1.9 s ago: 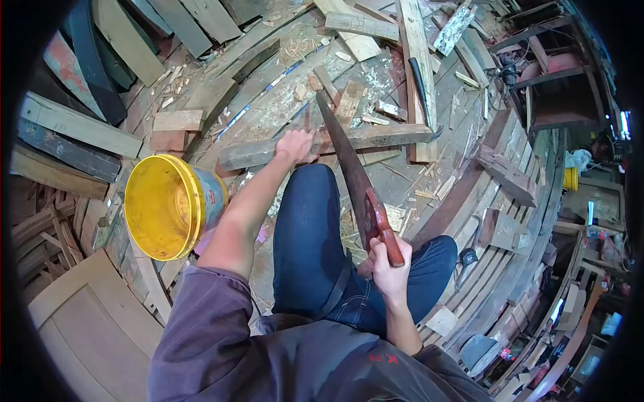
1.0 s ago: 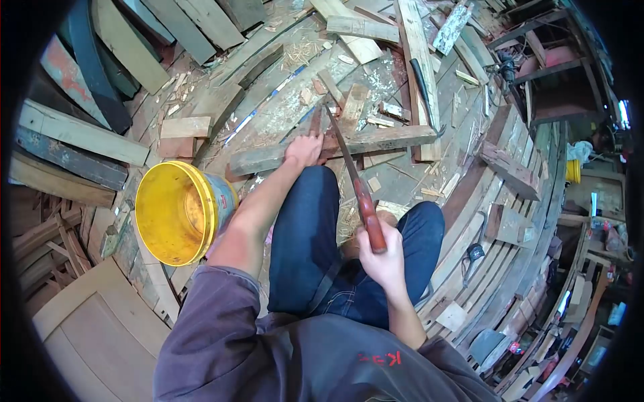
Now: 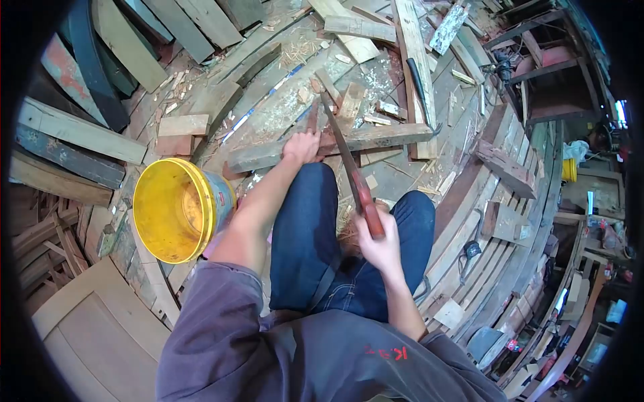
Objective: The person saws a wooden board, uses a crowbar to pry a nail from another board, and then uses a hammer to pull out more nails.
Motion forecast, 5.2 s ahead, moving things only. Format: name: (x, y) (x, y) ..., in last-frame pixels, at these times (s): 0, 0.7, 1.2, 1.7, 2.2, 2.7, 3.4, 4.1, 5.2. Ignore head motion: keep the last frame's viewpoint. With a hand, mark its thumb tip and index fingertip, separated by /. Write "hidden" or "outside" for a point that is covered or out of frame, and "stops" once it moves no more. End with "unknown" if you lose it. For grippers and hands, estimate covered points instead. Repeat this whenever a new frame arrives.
hand saw with red-brown handle: (350, 167) (350, 170) (352, 172) (352, 186) (358, 184) (357, 175) (366, 196) (369, 196) (368, 208)
long weathered wooden board: (329, 143) (329, 142) (329, 143) (328, 143) (329, 144) (328, 142) (334, 154) (333, 155) (330, 166)
left hand: (320, 157)/(315, 135) (318, 154)/(314, 136) (319, 156)/(314, 135) (319, 156)/(312, 134) (315, 154)/(311, 142) (320, 158)/(319, 133) (320, 164)/(321, 146) (298, 172)/(298, 160) (293, 189)/(291, 178)
right hand: (361, 220)/(364, 224) (359, 221)/(361, 227) (360, 226)/(363, 231) (360, 243)/(362, 247) (369, 245)/(372, 249) (372, 232)/(374, 235) (380, 253)/(381, 255) (385, 252)/(388, 254) (388, 265)/(392, 267)

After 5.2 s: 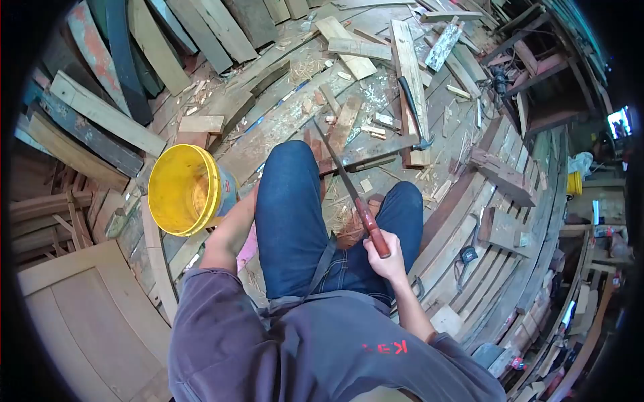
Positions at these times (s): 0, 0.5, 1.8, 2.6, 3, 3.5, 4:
hand saw with red-brown handle: (349, 186) (348, 184) (348, 184) (345, 178) (347, 181) (340, 168) (354, 189)
right hand: (368, 240)/(372, 243) (364, 242)/(367, 245) (367, 239)/(371, 242) (363, 230)/(368, 234) (367, 236)/(371, 238) (355, 212)/(359, 216) (376, 247)/(380, 250)

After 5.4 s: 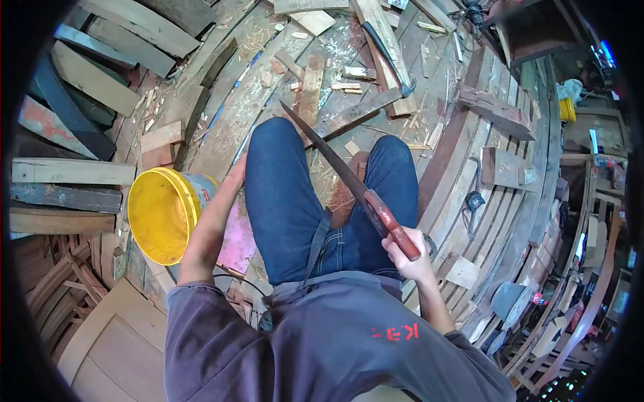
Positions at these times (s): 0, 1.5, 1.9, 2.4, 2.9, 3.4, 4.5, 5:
hand saw with red-brown handle: (348, 178) (353, 176) (361, 174) (350, 171) (339, 160) (337, 162) (335, 163) (330, 162)
long weathered wooden board: (314, 138) (302, 143) (301, 139) hidden hidden hidden hidden hidden
left hand: (265, 165)/(263, 158) (286, 159)/(266, 144) (285, 154)/(263, 136) unknown
right hand: (387, 242)/(391, 246) (396, 239)/(402, 241) (405, 233)/(410, 239) (395, 231)/(398, 235) (382, 223)/(386, 226) (377, 223)/(382, 225) (371, 220)/(374, 223) (366, 222)/(368, 222)

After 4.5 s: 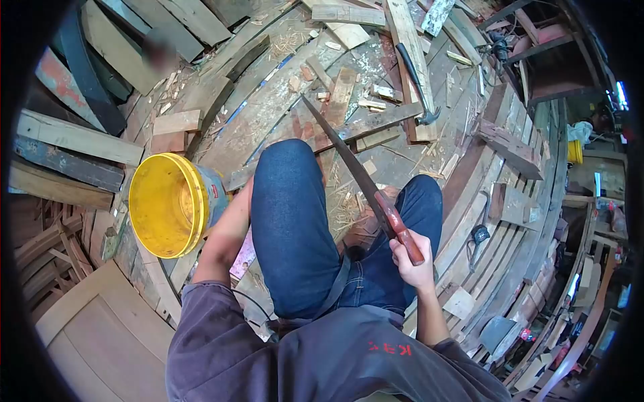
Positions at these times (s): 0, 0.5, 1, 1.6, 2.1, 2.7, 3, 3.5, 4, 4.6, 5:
hand saw with red-brown handle: (363, 180) (359, 179) (354, 172) (337, 149) (338, 153) (338, 151) (339, 151) (337, 144) (330, 129) (335, 144) (335, 143)
right hand: (393, 243)/(394, 246) (387, 244)/(389, 245) (384, 241)/(384, 238) (359, 211)/(362, 213) (358, 217)/(359, 218) (360, 220)/(360, 221) (358, 220)/(358, 220) (355, 213)/(358, 218) (344, 183)/(345, 188) (354, 208)/(355, 211) (352, 208)/(355, 212)

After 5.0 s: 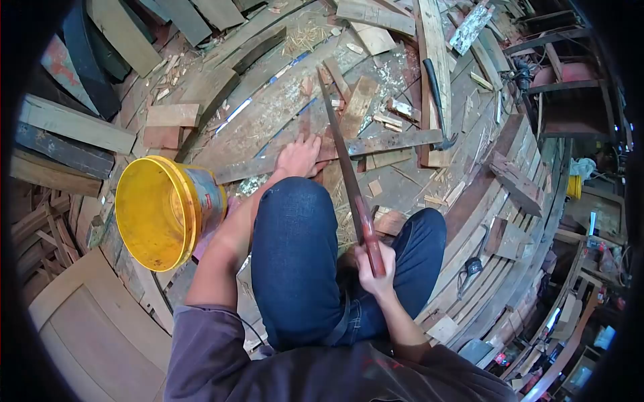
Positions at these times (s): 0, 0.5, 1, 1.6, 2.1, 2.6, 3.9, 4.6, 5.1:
hand saw with red-brown handle: (349, 174) (342, 176) (347, 193) (354, 191) (351, 176) (347, 159) (354, 190) (348, 153) (350, 178)
right hand: (359, 249)/(361, 253) (350, 252)/(354, 256) (344, 268)/(352, 274) (358, 272)/(365, 277) (352, 246)/(358, 255) (349, 236)/(357, 243) (358, 275)/(365, 279) (348, 223)/(353, 229) (354, 263)/(361, 269)

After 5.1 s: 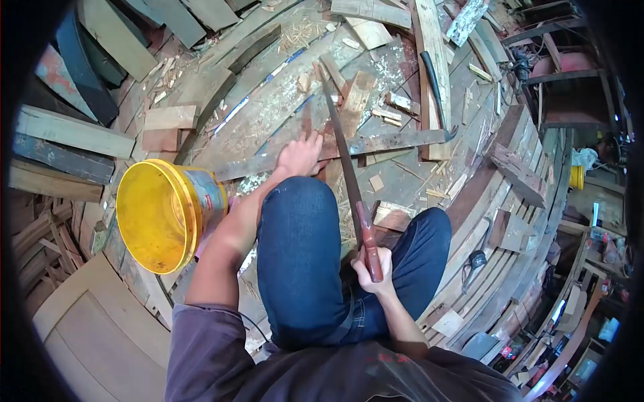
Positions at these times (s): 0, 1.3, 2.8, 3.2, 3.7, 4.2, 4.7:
hand saw with red-brown handle: (349, 174) (350, 171) (384, 156) (412, 162) (436, 172) (440, 173) (452, 173)
long weathered wooden board: (328, 149) (331, 150) (330, 149) (335, 155) (342, 169) (346, 168) (347, 152)
left hand: (321, 163)/(316, 140) (324, 163)/(316, 139) (324, 163)/(315, 137) (321, 166)/(317, 145) (329, 183)/(333, 156) (328, 184)/(328, 157) (333, 158)/(328, 142)
right hand: (356, 260)/(363, 265) (354, 250)/(365, 255) (398, 240)/(405, 245) (410, 240)/(417, 243) (429, 243)/(434, 246) (431, 240)/(436, 245) (438, 241)/(441, 245)

